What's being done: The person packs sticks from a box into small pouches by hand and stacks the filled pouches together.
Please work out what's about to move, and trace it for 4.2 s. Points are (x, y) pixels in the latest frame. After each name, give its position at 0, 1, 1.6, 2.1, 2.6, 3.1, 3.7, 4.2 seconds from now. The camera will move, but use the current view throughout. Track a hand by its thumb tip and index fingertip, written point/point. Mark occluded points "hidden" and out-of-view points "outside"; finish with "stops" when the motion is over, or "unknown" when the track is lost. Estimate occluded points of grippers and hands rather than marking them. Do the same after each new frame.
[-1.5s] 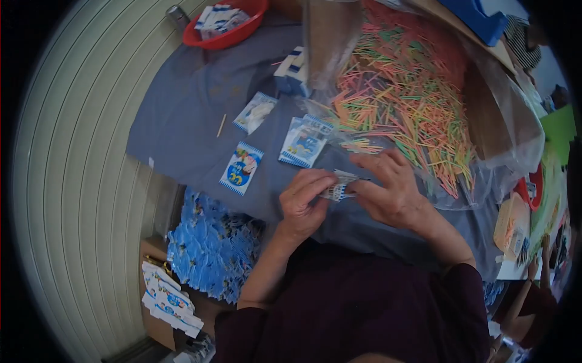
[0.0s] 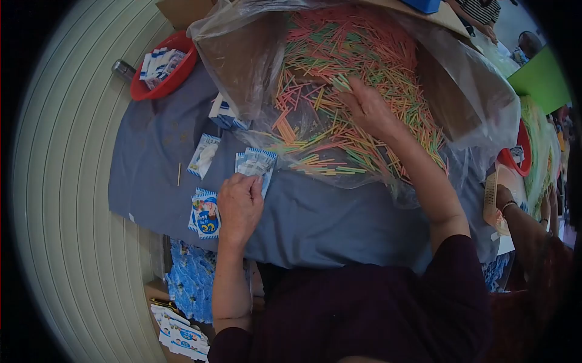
blue and white printed pouch: (258, 167) (261, 170) (262, 183) (328, 138) (341, 125) (344, 115) (320, 162) (212, 208)
bunch of colored sticks: (343, 85) (379, 101) (367, 115) (383, 104) (371, 107) hidden hidden hidden
left hand: (258, 181)/(256, 182) (248, 184)/(251, 177) (249, 188)/(247, 186) (322, 150)/(319, 138) (349, 129)/(348, 119) (344, 122)/(344, 112) (320, 170)/(326, 159) (219, 209)/(206, 197)
right hand: (340, 98)/(347, 93) (361, 94)/(346, 105) (345, 112)/(334, 124) (382, 84)/(335, 110) (351, 112)/(330, 95) (373, 74)/(345, 65) (326, 155)/(318, 142) (354, 140)/(359, 118)

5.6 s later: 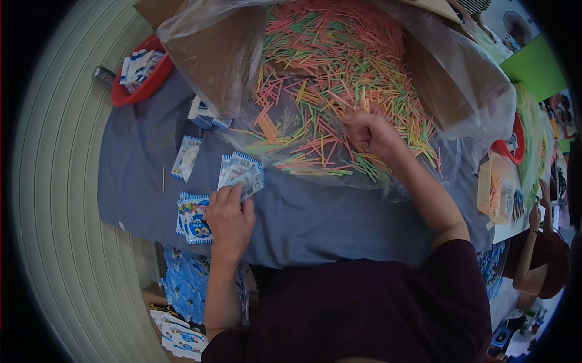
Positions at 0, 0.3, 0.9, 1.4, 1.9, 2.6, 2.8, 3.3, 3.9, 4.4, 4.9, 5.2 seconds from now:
blue and white printed pouch: (246, 180) (242, 180) (238, 182) (236, 179) (266, 172) (334, 127) (340, 108) (301, 152) (279, 190) (328, 155) (333, 145) (326, 151)
bunch of colored sticks: (360, 109) (346, 108) (298, 117) (351, 111) (366, 109) (361, 109) hidden hidden hidden hidden hidden hidden
few green and yellow sticks: hidden hidden hidden hidden hidden hidden hidden hidden (359, 92) (366, 115) (362, 122) (386, 113)
left hand: (245, 198)/(243, 186) (236, 200)/(233, 193) (238, 202)/(235, 197) (238, 199)/(235, 193) (255, 188)/(248, 182) (333, 137)/(329, 127) (336, 124)/(333, 113) (287, 163)/(284, 149) (272, 206)/(265, 194) (314, 171)/(311, 157) (322, 164)/(320, 149) (314, 167)/(312, 150)
right hand: (348, 116)/(349, 119) (336, 105)/(335, 116) (297, 118)/(312, 115) (348, 101)/(346, 105) (354, 87)/(349, 100) (344, 102)/(315, 103) (362, 74)/(321, 58) (339, 89)/(340, 90) (356, 103)/(358, 98) (361, 119)/(356, 119) (352, 137)/(346, 130) (371, 125)/(371, 119)

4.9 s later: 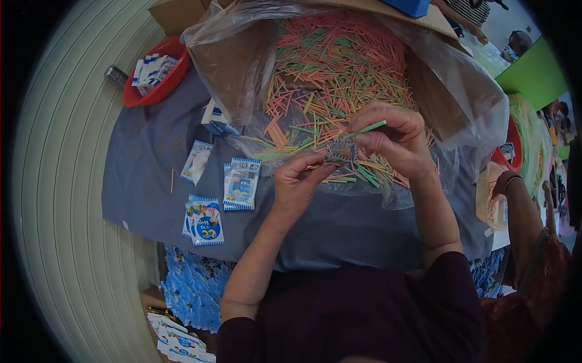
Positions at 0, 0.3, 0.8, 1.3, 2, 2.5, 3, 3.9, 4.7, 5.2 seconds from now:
blue and white printed pouch: (340, 152) (335, 157) (314, 176) (296, 208) (269, 230) (207, 219) (200, 214) (206, 224) stops
blue and white printed pouch: (242, 183) (242, 183) (242, 183) (242, 183) (242, 183) (242, 183) (242, 183) (248, 175) (250, 182) (284, 179)
few green and yellow sticks: (367, 129) (389, 121) hidden hidden hidden hidden hidden hidden hidden hidden
bunch of colored sticks: hidden hidden hidden hidden hidden hidden hidden (330, 41) (400, 92) (377, 132)
left hand: (329, 170)/(328, 156) (322, 172)/(321, 156) (312, 187)/(312, 173) (300, 210)/(298, 202) (275, 240)/(271, 228) (211, 230)/(205, 226) (213, 217)/(200, 203) (250, 192)/(247, 191) (251, 199)/(249, 196) (269, 196)/(263, 187)
right hand: (359, 142)/(354, 135) (375, 132)/(375, 127) (324, 183)/(310, 167) (313, 204)/(306, 197) (280, 237)/(270, 232) (290, 240)/(280, 234) (359, 112)/(353, 101) (334, 55)/(336, 49) (376, 89)/(369, 91) (373, 113)/(347, 122)

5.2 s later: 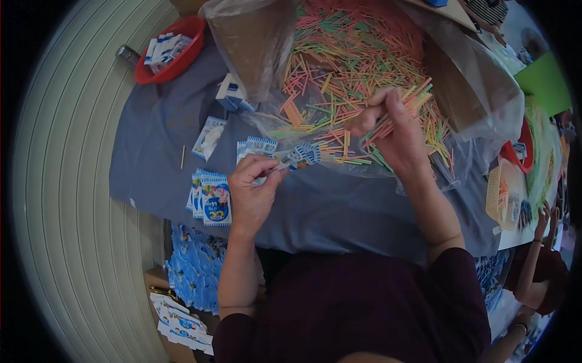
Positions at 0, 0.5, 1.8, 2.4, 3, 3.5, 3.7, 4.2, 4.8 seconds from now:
blue and white printed pouch: (298, 157) (335, 147) (313, 185) (218, 202) stops
bunch of colored sticks: hidden hidden hidden hidden (348, 27) (371, 39) (369, 42) (375, 43) (384, 51)
left hand: (283, 173)/(278, 164) (323, 156)/(320, 146) (317, 194)/(311, 187) (256, 174)/(247, 161) (266, 170)/(267, 166) (267, 168)/(265, 162) (267, 168)/(264, 167) (262, 175)/(260, 169) (262, 178)/(258, 175)
right hand: (395, 92)/(369, 99) (387, 99)/(356, 105) (322, 181)/(318, 168) (344, 56)/(345, 48) (349, 38)/(352, 28) (363, 43)/(365, 36) (365, 41)/(359, 31) (357, 39)/(357, 39) (364, 44)/(357, 42)

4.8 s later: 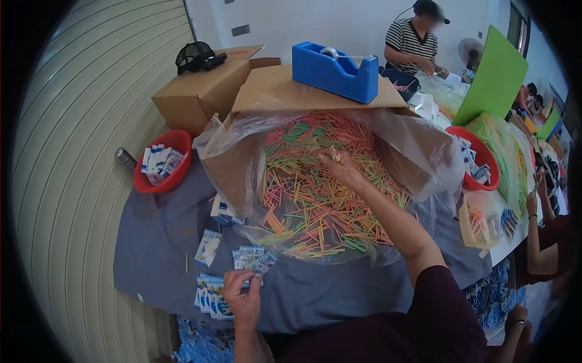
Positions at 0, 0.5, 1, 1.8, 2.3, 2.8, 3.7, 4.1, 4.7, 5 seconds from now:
blue and white printed pouch: (261, 265) (283, 256) (292, 242) (319, 223) (322, 205) (318, 201) (302, 227) (301, 248) (304, 278) (300, 287)
bunch of colored sticks: (335, 156) (345, 155) (345, 151) (339, 194) (335, 185) (328, 182) hidden hidden hidden hidden
left hand: (258, 278)/(254, 275) (280, 270)/(274, 264) (288, 257)/(284, 253) (314, 238)/(311, 231) (318, 217)/(316, 209) (314, 209)/(313, 200) (310, 228)/(308, 219) (311, 247)/(308, 238) (300, 282)/(296, 271) (297, 291)/(297, 279)
right hand: (318, 156)/(314, 154) (330, 152)/(316, 156) (341, 133)/(317, 139) (341, 178)/(305, 191) (323, 185)/(297, 171) (315, 182)/(302, 149) (316, 221)/(308, 216) (316, 242)/(303, 239) (333, 260)/(322, 255) (319, 288)/(304, 287)

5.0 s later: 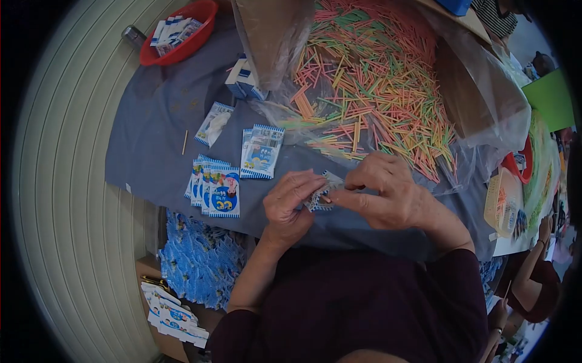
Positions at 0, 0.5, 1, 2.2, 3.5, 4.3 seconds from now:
blue and white printed pouch: (323, 192) (319, 194) (308, 203) (219, 193) stops
blue and white printed pouch: (264, 151) (264, 151) (264, 151) (264, 151) (276, 151) (297, 137)
bunch of colored sticks: hidden hidden hidden hidden (391, 30) (405, 79)
left hand: (318, 197)/(324, 180) (308, 199)/(314, 184) (298, 213)/(298, 198) (275, 170)/(274, 161) (274, 171)/(274, 169) (289, 153)/(281, 148)
right hand: (354, 201)/(338, 195) (334, 205)/(318, 197) (326, 211)/(303, 207) (356, 53)/(357, 41) (372, 26)/(364, 29) (400, 57)/(364, 62)

